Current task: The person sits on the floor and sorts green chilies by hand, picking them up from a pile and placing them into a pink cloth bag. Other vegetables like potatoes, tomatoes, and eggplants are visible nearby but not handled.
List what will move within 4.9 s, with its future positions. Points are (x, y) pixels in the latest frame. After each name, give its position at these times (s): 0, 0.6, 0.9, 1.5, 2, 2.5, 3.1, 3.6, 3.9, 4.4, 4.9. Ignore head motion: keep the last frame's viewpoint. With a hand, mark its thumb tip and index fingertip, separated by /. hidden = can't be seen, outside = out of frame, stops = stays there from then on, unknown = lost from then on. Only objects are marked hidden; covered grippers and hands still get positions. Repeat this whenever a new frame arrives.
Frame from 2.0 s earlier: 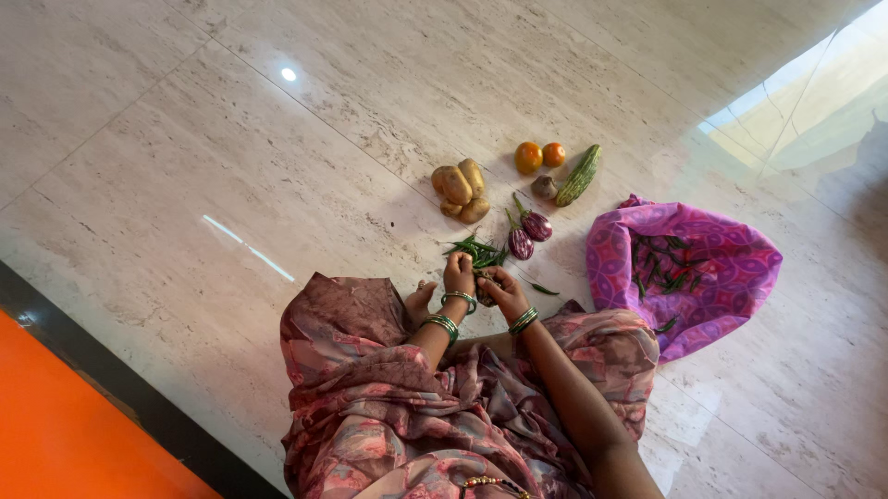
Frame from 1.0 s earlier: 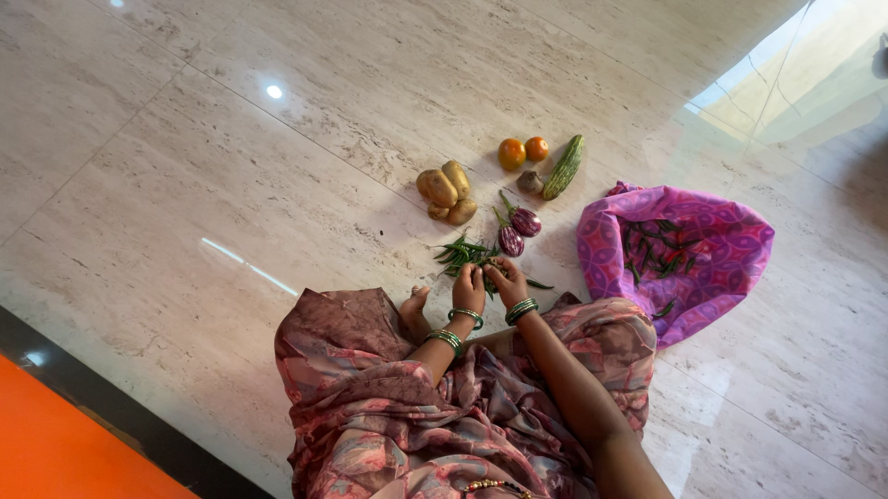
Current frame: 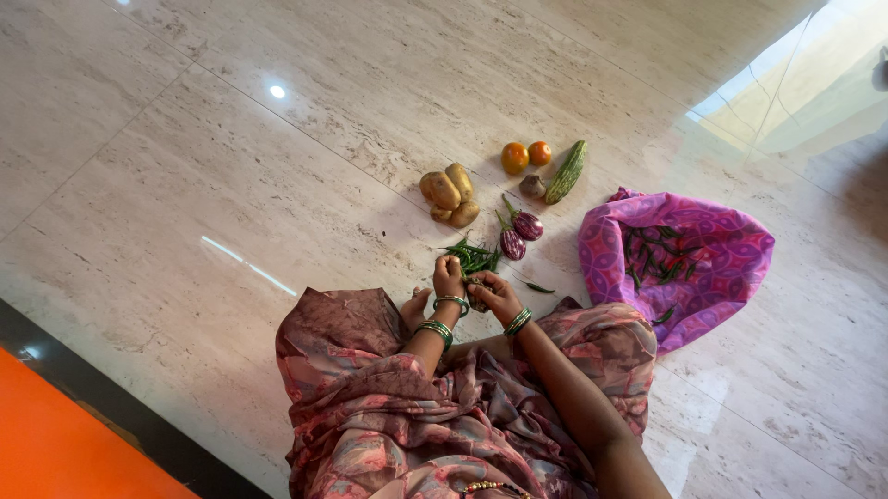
handful of green chilies: (476, 292) (478, 291) (491, 276) (483, 284) (479, 291) (482, 288) (479, 279) (491, 289) (539, 243) (648, 246) (632, 240)
left hand: (455, 253)/(455, 256) (457, 252)/(457, 254) (479, 265)/(476, 266) (467, 257)/(465, 260) (459, 252)/(459, 256) (467, 258)/(465, 261) (468, 259)/(464, 261) (461, 263)/(455, 263) (469, 266)/(464, 266) (481, 285)/(474, 277) (488, 290)/(480, 285)
right hand: (473, 286)/(469, 282) (475, 286)/(472, 280) (488, 266)/(486, 261) (482, 276)/(477, 270) (477, 285)/(472, 279) (480, 282)/(474, 277) (474, 274)/(472, 267) (484, 288)/(486, 291) (531, 248)/(535, 236) (634, 241)/(640, 241) (625, 235)/(627, 238)

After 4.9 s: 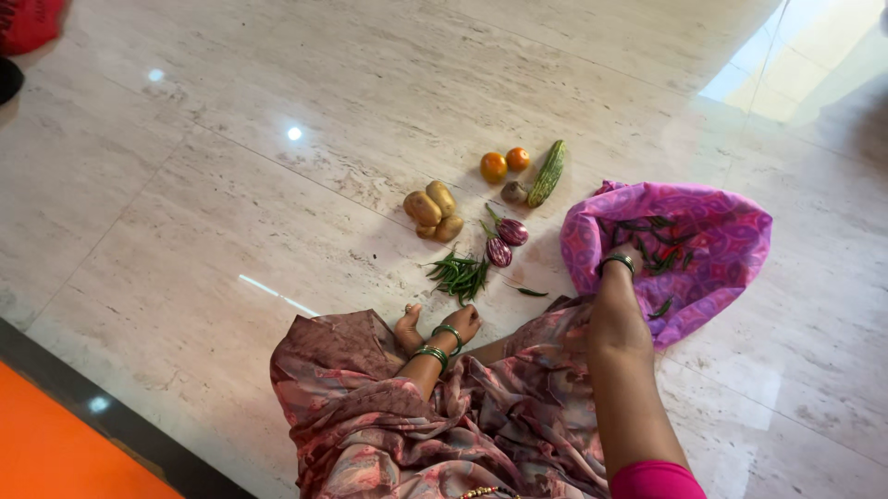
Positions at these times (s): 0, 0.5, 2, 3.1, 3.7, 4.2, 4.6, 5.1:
handful of green chilies: (634, 248) (636, 239) (657, 253) (581, 271) (465, 321) (474, 295) (502, 289) (498, 290)
left hand: (486, 318)/(478, 313) (486, 322)/(479, 319) (505, 357)/(485, 335) (473, 314)/(480, 319) (446, 294)/(455, 296) (427, 286)/(436, 290) (465, 315)/(460, 318) (465, 303)/(459, 304)
right hand: (625, 244)/(629, 247) (625, 233)/(631, 233) (661, 255)/(676, 255) (574, 248)/(583, 244) (461, 324)/(460, 302) (471, 295)/(474, 274) (499, 284)/(507, 270) (492, 288)/(498, 274)

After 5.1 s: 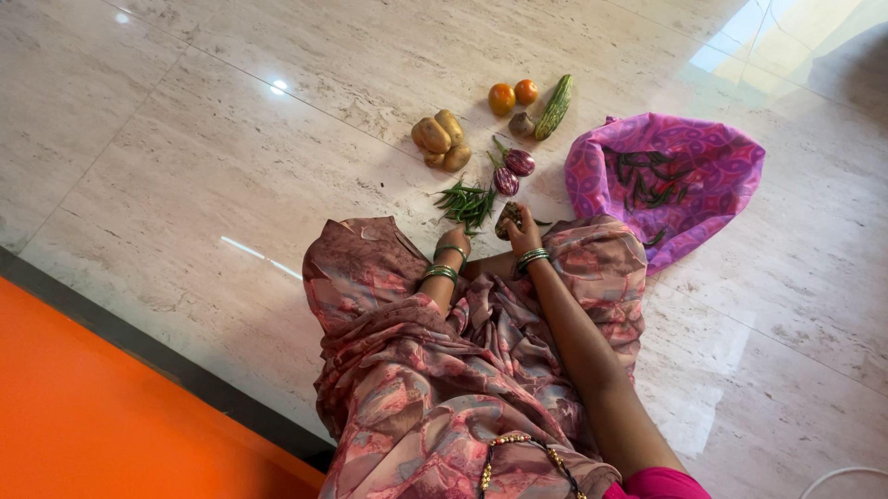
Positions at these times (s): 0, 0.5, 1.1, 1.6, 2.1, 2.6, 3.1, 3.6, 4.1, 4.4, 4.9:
handful of green chilies: (509, 218) (486, 225) (492, 230) (486, 232) (495, 230) (491, 232) (480, 249) (487, 256) (494, 263) (499, 226) (477, 217)
left hand: (474, 233)/(468, 235) (484, 225)/(489, 228) (487, 229)/(493, 232) (488, 233)/(494, 222) (496, 239)/(499, 228) (487, 232)/(490, 224) (475, 245)/(476, 234) (479, 252)/(482, 242) (494, 230)/(500, 220) (474, 201)/(477, 194) (466, 203)/(464, 194)
right hand: (504, 216)/(510, 202) (491, 232)/(489, 213) (489, 228)/(491, 220) (489, 233)/(486, 221) (493, 223)/(495, 214) (485, 234)/(489, 219) (464, 263)/(464, 255) (465, 272)/(465, 267) (486, 271)/(489, 267) (494, 222)/(498, 216) (474, 220)/(473, 210)

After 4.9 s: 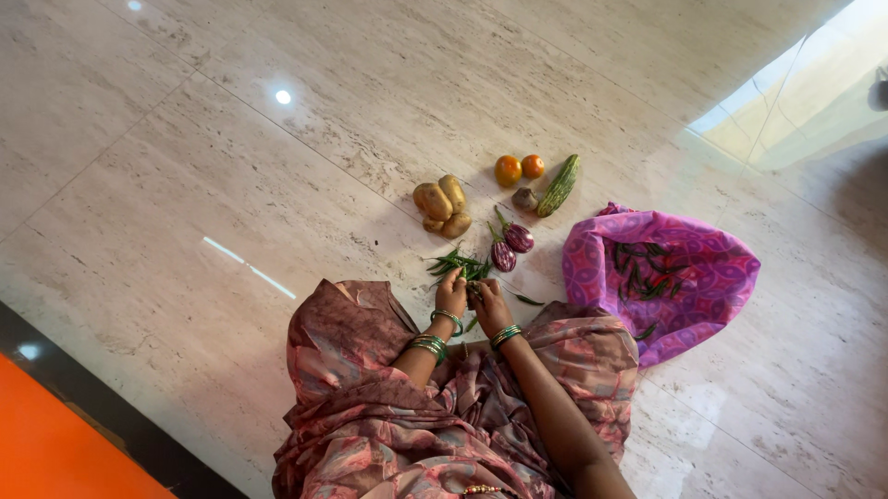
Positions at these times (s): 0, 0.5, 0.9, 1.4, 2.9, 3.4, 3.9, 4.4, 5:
handful of green chilies: (476, 292) (476, 286) (486, 282) (483, 281) (485, 283) (486, 283) (486, 284) (487, 282) (494, 280)
left hand: (466, 274)/(465, 263) (470, 284)/(472, 279) (478, 293)/(474, 292) (473, 286)/(472, 278) (475, 287)/(474, 281) stops
right hand: (472, 295)/(473, 285) (478, 285)/(479, 273) (485, 284)/(487, 274) (482, 284)/(485, 275) (483, 284)/(486, 276) (485, 284)/(487, 276) (483, 286)/(484, 277) (485, 284)/(488, 276) (489, 280)/(492, 274)

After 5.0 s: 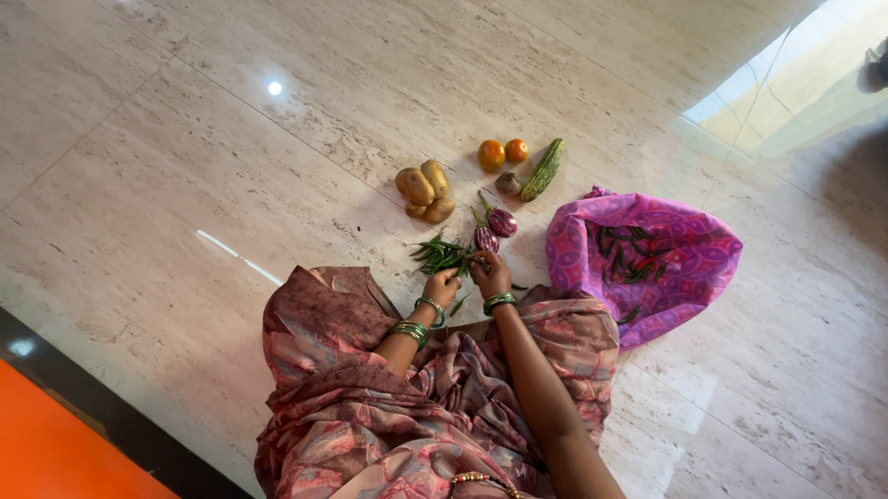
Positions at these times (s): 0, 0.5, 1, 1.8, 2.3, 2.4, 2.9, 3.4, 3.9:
handful of green chilies: (477, 262) (576, 236) (638, 251) (622, 227) (622, 224) (611, 226) (462, 279) (490, 270) (492, 257)
left hand: (462, 275)/(460, 266) (452, 269)/(448, 261) (445, 260)/(432, 239) (470, 269)/(471, 262) (477, 261)/(477, 255) (482, 262)/(481, 256) (457, 243)/(466, 252) (468, 251)/(473, 257) (476, 264)/(482, 265)
right hand: (473, 262)/(476, 256) (573, 232)/(578, 231) (642, 244)/(649, 243) (606, 215)/(618, 213) (613, 218)/(620, 218) (597, 220)/(604, 219) (455, 285)/(456, 269) (486, 272)/(493, 258) (487, 258)/(491, 247)

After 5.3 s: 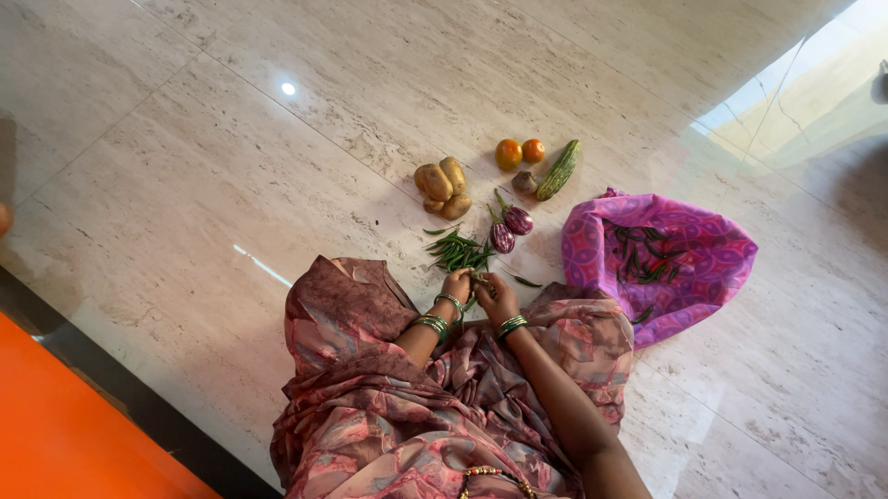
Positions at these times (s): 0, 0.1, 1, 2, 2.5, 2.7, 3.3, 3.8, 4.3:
handful of green chilies: (479, 281) (476, 283) (497, 269) (486, 280) (479, 281) (495, 274) (493, 272) (482, 279) (484, 280)
right hand: (478, 285)/(481, 275) (473, 288)/(476, 279) (493, 266)/(496, 261) (482, 283)/(485, 276) (478, 287)/(479, 279) (492, 272)/(493, 266) (491, 270)/(491, 264) (479, 283)/(480, 274) (481, 283)/(483, 275)

